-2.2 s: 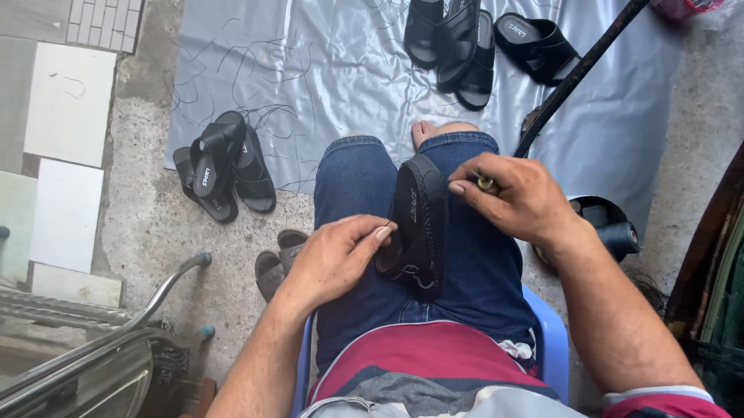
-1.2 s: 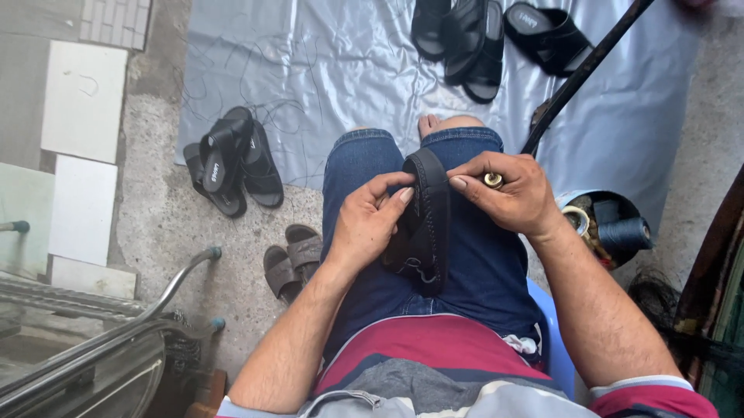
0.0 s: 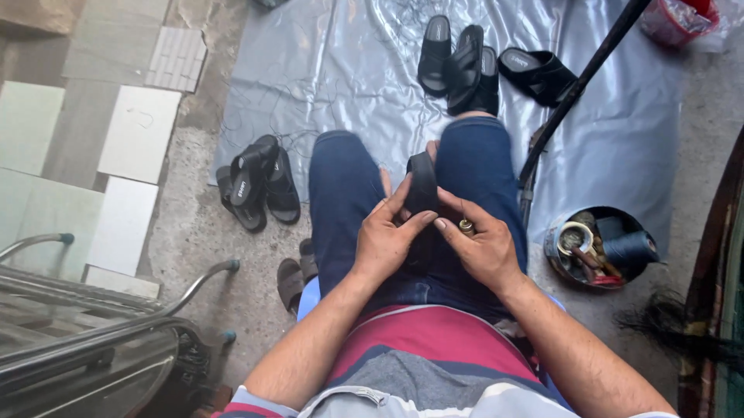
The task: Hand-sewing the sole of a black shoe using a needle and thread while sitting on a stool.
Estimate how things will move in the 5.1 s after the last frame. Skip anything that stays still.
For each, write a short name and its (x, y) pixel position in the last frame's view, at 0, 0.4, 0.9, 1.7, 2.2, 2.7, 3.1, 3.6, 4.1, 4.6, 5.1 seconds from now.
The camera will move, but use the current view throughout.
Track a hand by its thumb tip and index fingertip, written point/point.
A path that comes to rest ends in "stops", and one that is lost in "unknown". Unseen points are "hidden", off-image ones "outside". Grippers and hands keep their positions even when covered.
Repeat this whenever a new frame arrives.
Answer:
black sandal with stitched sole: (421, 203) (400, 208) (418, 212) (407, 210) (407, 210) (407, 210) (407, 210) (407, 210) (407, 210) (407, 210) (419, 196)
brass-handled sewing awl: (466, 225) (484, 282) (666, 279) (583, 308) (609, 305) (512, 287) (469, 278) (484, 274) (433, 295) (436, 295) (479, 230)
strand of black thread: hidden hidden hidden (520, 310) (411, 276) (381, 260) (418, 282) (410, 272) (390, 285) (391, 282) (389, 240)
left hand: (433, 214)/(409, 174) (404, 224)/(385, 200) (417, 241)/(402, 212) (552, 337)/(579, 297) (127, 237)/(130, 226) (317, 242)/(314, 222) (392, 285)/(407, 282) (258, 230)/(272, 222) (365, 282)/(382, 267) (358, 258)/(369, 245) (412, 204)/(403, 173)
right hand: (440, 224)/(443, 196) (462, 280)/(455, 269) (684, 308)/(663, 279) (534, 317)/(521, 295) (571, 314)/(552, 296) (469, 288)/(461, 279) (438, 284)/(429, 271) (452, 276)/(450, 273) (405, 301)/(398, 296) (411, 303)/(412, 304) (451, 223)/(454, 196)

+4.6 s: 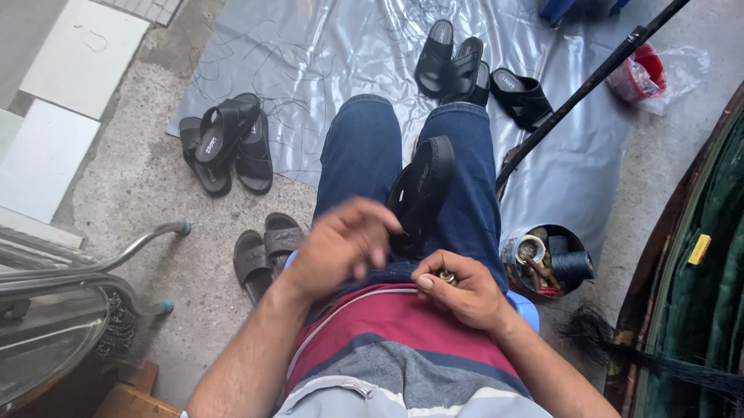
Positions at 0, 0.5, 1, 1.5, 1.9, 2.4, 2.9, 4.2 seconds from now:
black sandal with stitched sole: (422, 194) (435, 180) (446, 166) (449, 162) (453, 155) (455, 151) (458, 156) (451, 130)
brass-handled sewing awl: (445, 276) (491, 221) (453, 225) (486, 169) (490, 158) (490, 161) (500, 167) hidden
strand of black thread: (407, 258) (408, 216) (408, 179) (409, 146) (418, 136) (419, 136) (481, 161) hidden
left hand: (384, 227)/(396, 217) (434, 186)/(430, 153) (454, 173)/(448, 148) (457, 168)/(456, 158) (463, 163)/(462, 155) (465, 160)/(466, 156) (476, 163)/(477, 158) (477, 152)/(474, 163)
right hand: (420, 282)/(418, 284) (463, 211)/(470, 186) (428, 223)/(423, 216) (494, 184)/(478, 162) (499, 167)/(486, 155) (502, 169)/(482, 155) (506, 176)/(491, 161) (473, 147)/(457, 88)

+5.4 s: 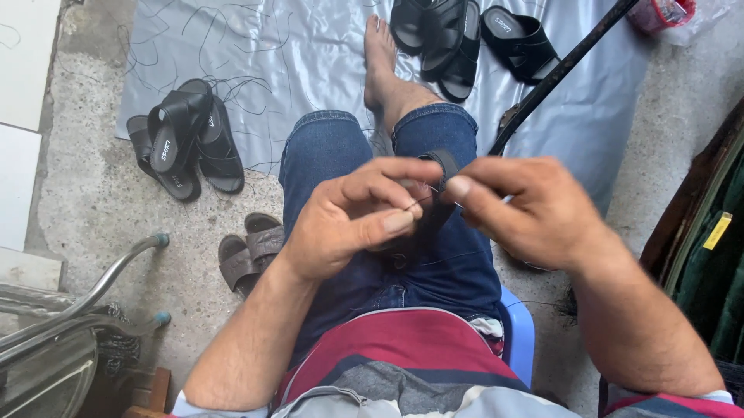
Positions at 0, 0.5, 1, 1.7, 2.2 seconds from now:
brass-handled sewing awl: (456, 200) (463, 201) (519, 206) (631, 311) (407, 397)
strand of black thread: (423, 201) (429, 190) (454, 191) hidden hidden
left hand: (403, 218)/(410, 212) (420, 196)/(422, 171) (398, 211)/(412, 161) (262, 281)/(282, 257) outside
right hand: (452, 188)/(467, 215) (468, 221)/(458, 191) (523, 238)/(497, 183) (642, 331)/(593, 272) outside/(366, 375)

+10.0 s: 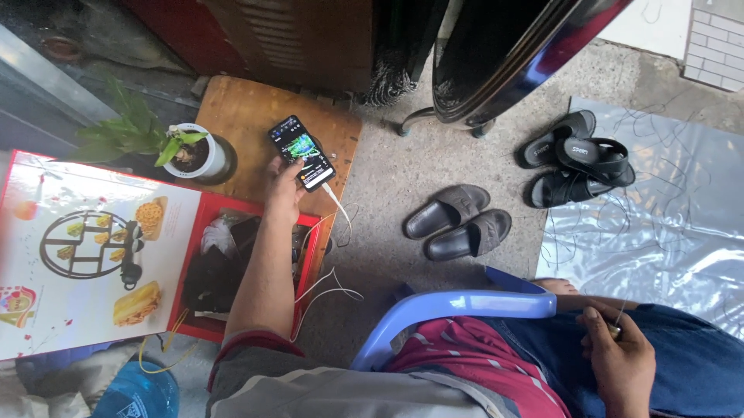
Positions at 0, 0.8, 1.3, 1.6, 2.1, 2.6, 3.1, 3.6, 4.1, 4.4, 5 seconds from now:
left hand: (300, 161)/(289, 155) (303, 166)/(285, 155) (270, 151)/(287, 161) (289, 161)/(286, 157) (300, 160)/(288, 158) (273, 156)/(288, 157) (301, 160)/(288, 158) (268, 154)/(290, 156) (301, 159)/(299, 153) (269, 152)/(292, 157) (276, 155)/(285, 159)

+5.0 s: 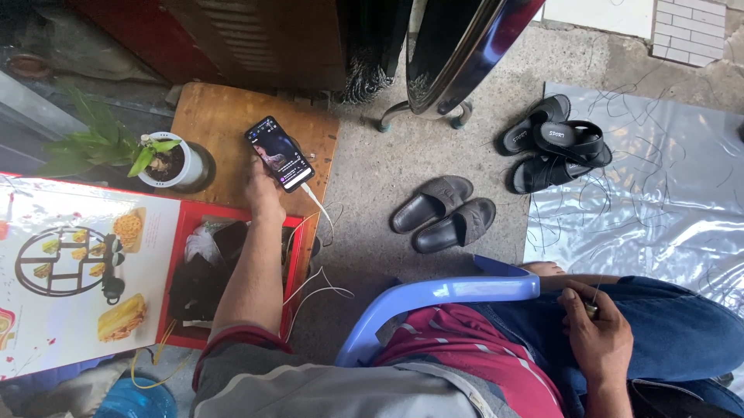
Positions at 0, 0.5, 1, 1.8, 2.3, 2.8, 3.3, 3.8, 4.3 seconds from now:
brass-handled sewing awl: (592, 308) (591, 307) (602, 305) outside outside outside outside outside outside
left hand: (253, 158)/(264, 161) (253, 162)/(270, 158) (253, 176)/(246, 171) outside outside outside outside outside outside
right hand: (570, 291)/(567, 286) (569, 291)/(567, 286) (571, 293)/(569, 290) outside outside outside outside outside outside

